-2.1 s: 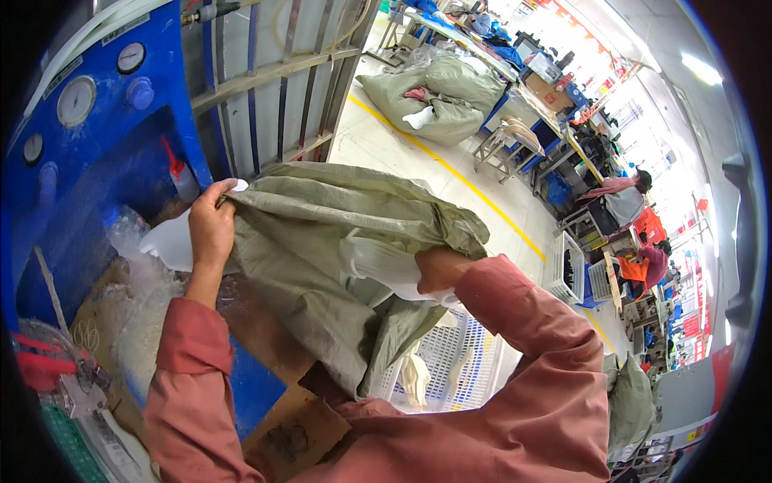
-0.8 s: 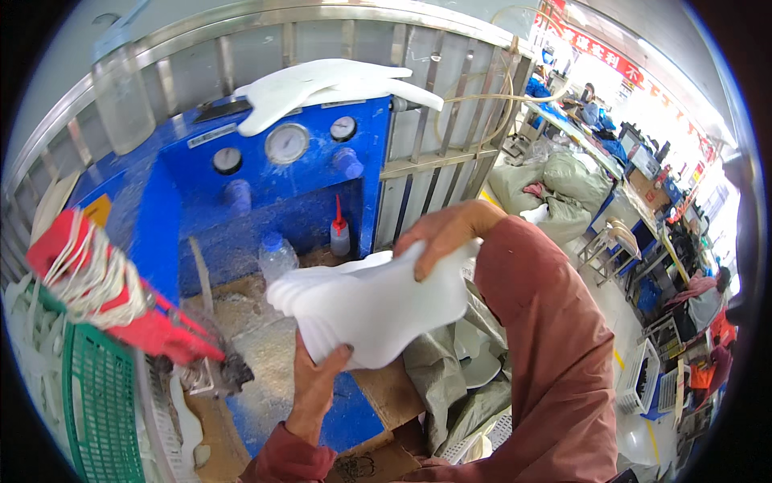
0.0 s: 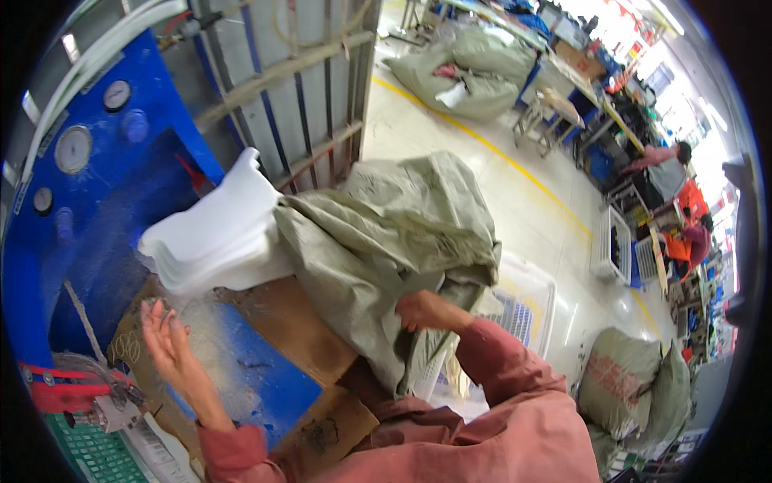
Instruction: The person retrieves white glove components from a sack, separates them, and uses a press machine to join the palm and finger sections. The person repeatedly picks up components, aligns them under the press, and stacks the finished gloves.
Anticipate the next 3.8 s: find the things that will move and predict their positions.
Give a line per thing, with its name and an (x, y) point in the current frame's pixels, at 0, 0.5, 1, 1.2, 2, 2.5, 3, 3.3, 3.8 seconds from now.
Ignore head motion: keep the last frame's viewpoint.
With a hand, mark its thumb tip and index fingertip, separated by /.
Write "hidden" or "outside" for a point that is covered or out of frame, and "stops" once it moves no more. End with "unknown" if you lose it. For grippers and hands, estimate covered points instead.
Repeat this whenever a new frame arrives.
green woven sack: (392, 254) (430, 240) (372, 216) (355, 193) (361, 163) (396, 119) (362, 263) (394, 272) (391, 256)
stack of white foam pieces: hidden hidden hidden hidden hidden (410, 191) (499, 239) (212, 121) (199, 210)
left hand: (176, 313)/(154, 297) (368, 176)/(376, 143) (316, 104)/(325, 91) (313, 115)/(322, 101) (299, 146)/(312, 123) (312, 127)/(324, 108) (370, 192)/(383, 173) (380, 241)/(387, 226) (366, 251)/(370, 238)
right hand: (396, 312)/(397, 315) (435, 134)/(430, 125) (379, 190)/(381, 178) (375, 185)/(376, 175) (386, 165)/(383, 155) (447, 193)/(424, 171) (545, 259)/(566, 213) (357, 168)/(358, 98) (341, 237)/(316, 217)

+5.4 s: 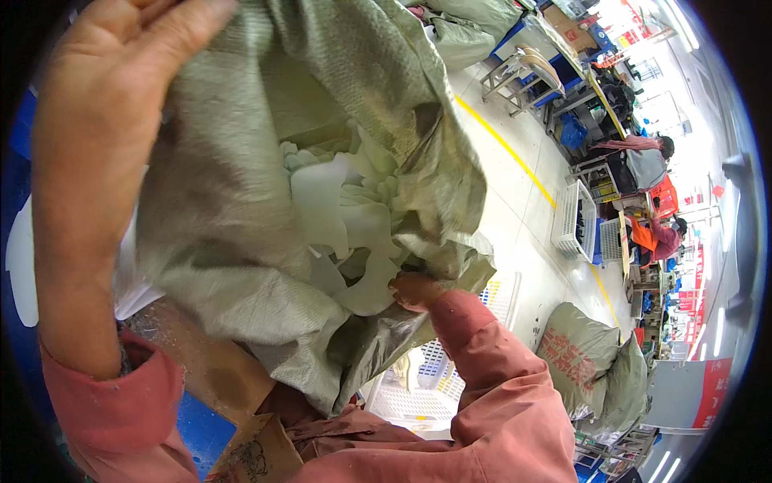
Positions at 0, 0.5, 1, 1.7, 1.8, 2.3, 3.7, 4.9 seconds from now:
green woven sack: (314, 205) (370, 208) (334, 223) (288, 215) (283, 215) (305, 199) (304, 207) (304, 223)
left hand: (157, 78)/(170, 41) (241, 250)/(247, 197) (294, 300)/(297, 291) (237, 300)/(242, 286) (239, 301)/(244, 286) (232, 243)/(210, 183) (234, 261)/(220, 226) (230, 256)/(225, 230)
right hand: (401, 296)/(400, 293) (469, 207)/(472, 200) (363, 236)/(357, 225) (280, 167)/(278, 167) (266, 176)/(265, 176) (300, 130)/(295, 116) (270, 210)/(270, 186) (343, 336)/(333, 323)

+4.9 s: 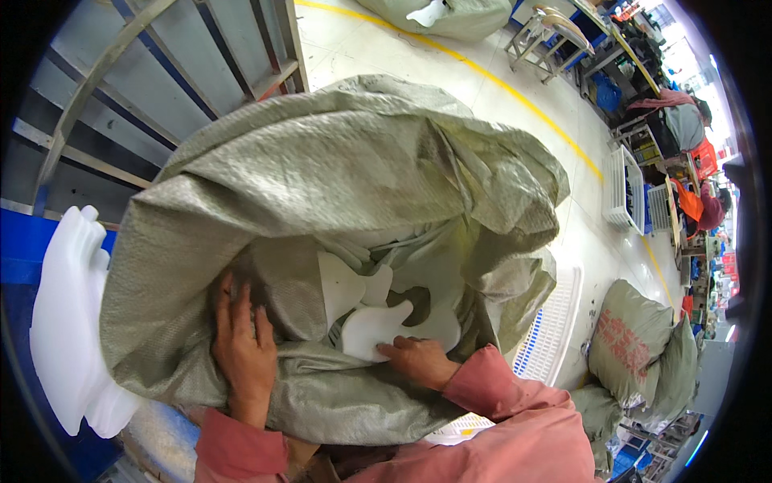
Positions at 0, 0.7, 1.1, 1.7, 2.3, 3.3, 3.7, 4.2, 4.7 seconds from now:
green woven sack: (332, 260) (333, 246) (339, 239) (336, 241) (335, 242) (331, 247) (331, 245) (324, 244) (316, 250)
single white foam piece: (396, 328) (365, 317) stops
left hand: (254, 310)/(244, 283) (246, 308)/(241, 280) (244, 309)/(237, 282) (244, 310)/(236, 285) (245, 310)/(241, 287) (254, 312)/(253, 290) (256, 313)/(254, 291) (261, 313)/(260, 293) (264, 313)/(264, 296)
right hand: (392, 361)/(381, 348) (324, 290)/(319, 270) (326, 247)/(325, 235) (310, 242)/(311, 226) (322, 229)/(325, 216) (306, 241)/(308, 217) (305, 243)/(307, 220) (312, 247)/(315, 228) (320, 249)/(324, 230)

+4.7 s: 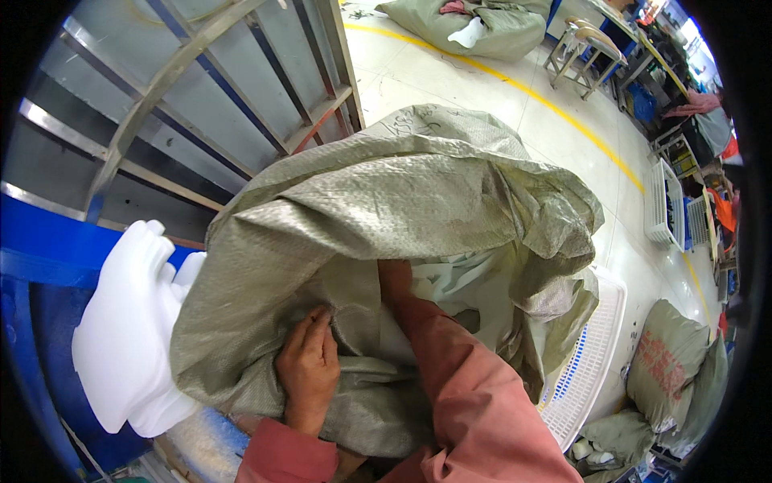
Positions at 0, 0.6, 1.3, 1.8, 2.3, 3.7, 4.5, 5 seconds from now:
green woven sack: (380, 272) (386, 284) (404, 301) (428, 387) stops
stack of white foam pieces: hidden (421, 249) (472, 246) (480, 314) (384, 409) (337, 414) (129, 356) (144, 329)
left hand: (324, 328)/(326, 313) (321, 314)/(321, 298) (325, 305)/(324, 286) (414, 400)/(364, 309) (364, 460)/(349, 396) outside/(298, 451) outside/(132, 414) (248, 474)/(166, 396)
right hand: (374, 270)/(379, 251) (421, 272)/(445, 228) (476, 266)/(493, 232) (497, 380)/(496, 322) outside/(442, 476) (334, 464)/(311, 437) unknown

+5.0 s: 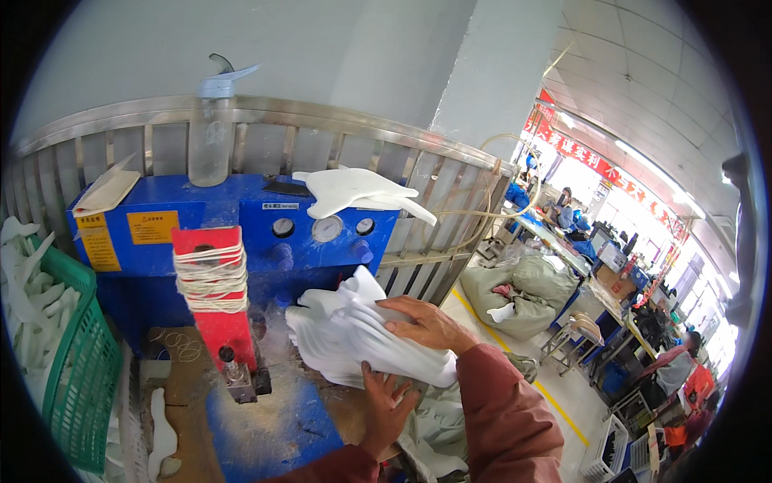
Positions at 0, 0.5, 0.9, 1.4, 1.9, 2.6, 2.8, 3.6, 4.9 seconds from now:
green woven sack: (440, 423) (440, 423) (440, 423) (440, 423) (440, 423) (440, 423) (440, 423) (428, 408) (445, 408)
stack of white foam pieces: (380, 332) (393, 313) (367, 288) (370, 302) (371, 307) (366, 295) (366, 294) (377, 294) (377, 294)
single white foam piece: (438, 456) (438, 456) (438, 456) (438, 456) (438, 456) (438, 456) (438, 456) (438, 456) (459, 456)
left hand: (414, 391)/(363, 358) (411, 375)/(385, 343) (390, 348)/(380, 319) (364, 350)/(363, 344) (363, 306)/(350, 290) (345, 331)/(336, 308) (343, 336)/(334, 312) (400, 464)/(409, 448) outside/(414, 475)
right hand: (389, 328)/(382, 307) (410, 300)/(394, 288) (388, 293)/(376, 272) (363, 318)/(357, 299) (356, 322)/(352, 299) (366, 285)/(368, 277) (383, 278)/(381, 271) (389, 477)/(382, 468) (472, 460)/(468, 457)

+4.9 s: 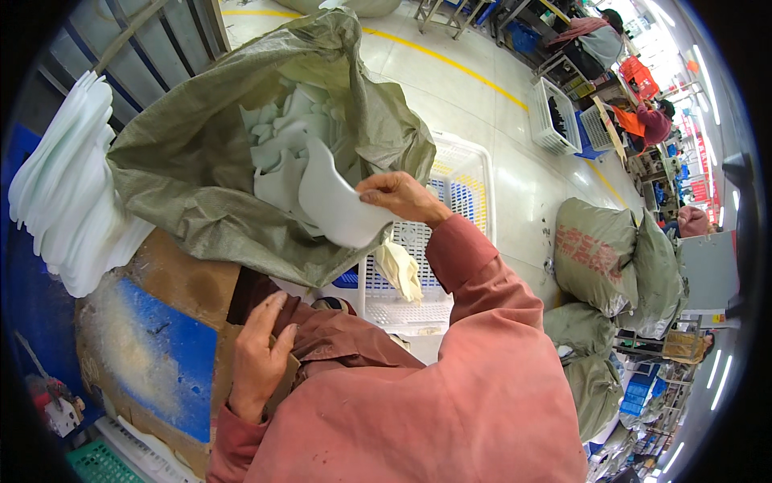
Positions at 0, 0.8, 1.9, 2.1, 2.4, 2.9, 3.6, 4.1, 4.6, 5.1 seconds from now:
single white foam piece: (338, 205) (275, 308) (261, 305) (236, 326) (209, 357) (170, 404) stops
bunch of cream foam strips: (399, 269) (399, 269) (447, 259) (472, 245) (333, 270) (224, 318) (238, 323) (248, 315) (255, 320) (277, 298)
left hand: (292, 328)/(279, 293) (244, 320)/(234, 296) (234, 323)/(228, 301) (213, 335)/(201, 313) (196, 361)/(174, 341) (213, 368)/(173, 331) (173, 322)/(191, 296) (196, 306)/(202, 284) (248, 340)/(211, 283) (253, 320)/(219, 274)
right hand: (362, 200)/(356, 197) (399, 258)/(415, 247) (457, 264)/(449, 262) (484, 258)/(473, 243) (394, 280)/(373, 264) (247, 333)/(237, 321) (240, 330)/(238, 248) (251, 328)/(246, 251) (283, 336)/(271, 256) (280, 346)/(268, 285)

